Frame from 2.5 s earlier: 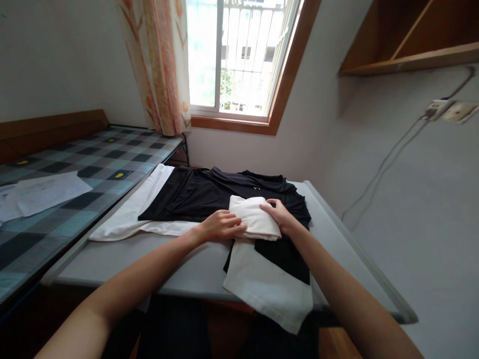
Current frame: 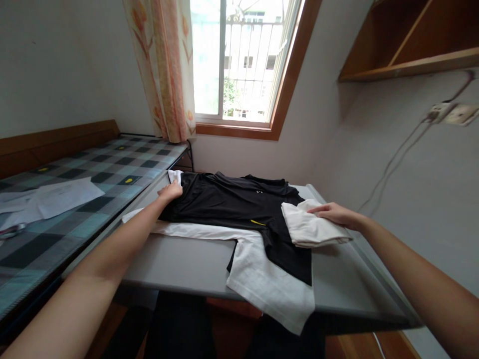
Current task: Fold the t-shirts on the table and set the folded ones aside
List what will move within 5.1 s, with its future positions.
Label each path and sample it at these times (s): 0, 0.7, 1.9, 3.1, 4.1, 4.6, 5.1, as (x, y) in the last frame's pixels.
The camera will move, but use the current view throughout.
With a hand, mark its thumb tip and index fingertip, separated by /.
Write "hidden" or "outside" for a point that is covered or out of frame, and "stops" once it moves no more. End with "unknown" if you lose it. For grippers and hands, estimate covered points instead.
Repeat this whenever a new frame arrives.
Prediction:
folded white t-shirt: (313, 224) (322, 226) hidden (309, 191) stops
black t-shirt with white lettering: (231, 200) (221, 200) (220, 201) (220, 201) (220, 201) (219, 202) (222, 208)
left hand: (183, 187)/(177, 184) (165, 195)/(161, 190) (214, 222)/(218, 207) (215, 221)/(217, 207) (211, 215)/(208, 202) (212, 218)/(210, 203) (214, 223)/(212, 208)

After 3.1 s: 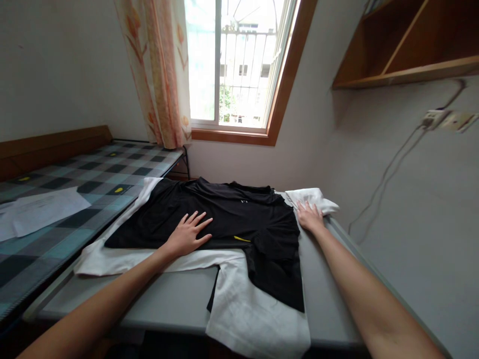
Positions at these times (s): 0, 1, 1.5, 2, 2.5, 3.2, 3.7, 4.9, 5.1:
left hand: (211, 237)/(213, 220) (206, 230)/(203, 214) (207, 232)/(205, 216) (209, 239)/(208, 221) (187, 220)/(185, 216) (159, 208)/(160, 204) (194, 231)/(196, 227) (200, 240)/(200, 238) (203, 237)/(203, 237)
right hand: (297, 209)/(298, 202) (283, 217)/(287, 211) (288, 224)/(288, 220) (296, 235)/(297, 229) (278, 215)/(277, 217) (286, 218)/(287, 213) (295, 218)/(295, 222) (295, 291)/(292, 278) (297, 272)/(291, 269)

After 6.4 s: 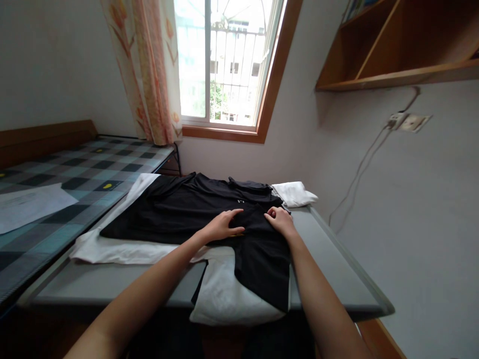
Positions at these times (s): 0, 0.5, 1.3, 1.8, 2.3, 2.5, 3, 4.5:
left hand: (243, 228)/(242, 209) (166, 221)/(165, 209) (153, 210)/(153, 207) (152, 212)/(153, 210) (166, 224)/(169, 217) (160, 219)/(167, 217) (147, 209)/(144, 206) (146, 209)/(149, 209)
right hand: (265, 214)/(267, 215) (255, 214)/(263, 206) (264, 210)/(264, 209) (281, 243)/(277, 248) (242, 241)/(238, 232) (240, 246)/(234, 234) (261, 231)/(256, 224) (248, 184)/(250, 179)

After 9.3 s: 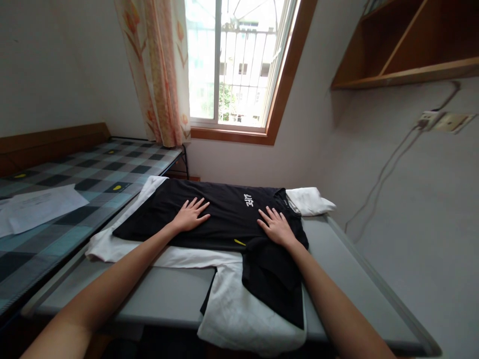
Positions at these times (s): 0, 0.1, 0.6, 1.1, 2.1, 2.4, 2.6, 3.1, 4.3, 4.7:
left hand: (210, 216)/(209, 204) (209, 216)/(209, 204) (225, 228)/(236, 228) (248, 249)/(266, 238) (256, 220)/(251, 228) (254, 218)/(250, 226) (258, 225)/(251, 231) (248, 224)/(254, 214) (248, 228)/(248, 215) (245, 228)/(245, 213)
right hand: (258, 221)/(259, 211) (262, 221)/(262, 212) (279, 216)/(275, 217) (278, 217)/(274, 216) (279, 252)/(275, 236) (275, 243)/(276, 241) (280, 238)/(285, 244) (281, 215)/(283, 224) (286, 217)/(284, 218) (288, 213)/(284, 213)

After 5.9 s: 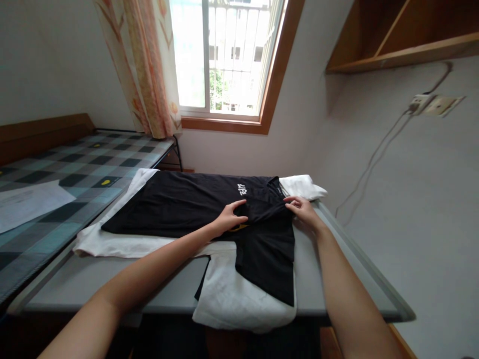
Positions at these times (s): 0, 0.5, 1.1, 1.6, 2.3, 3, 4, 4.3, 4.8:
left hand: (249, 219)/(246, 201) (244, 224)/(247, 215) (245, 218)/(246, 209) (243, 218)/(243, 207) (245, 220)/(240, 210) (244, 220)/(240, 213) (251, 228)/(253, 212) stops
right hand: (284, 204)/(285, 201) (283, 208)/(283, 204) (278, 206)/(280, 210) (278, 205)/(279, 207) (281, 204)/(281, 205) (281, 203)/(282, 206) (252, 213)/(252, 202) (279, 202)/(280, 202) (282, 202)/(286, 207)

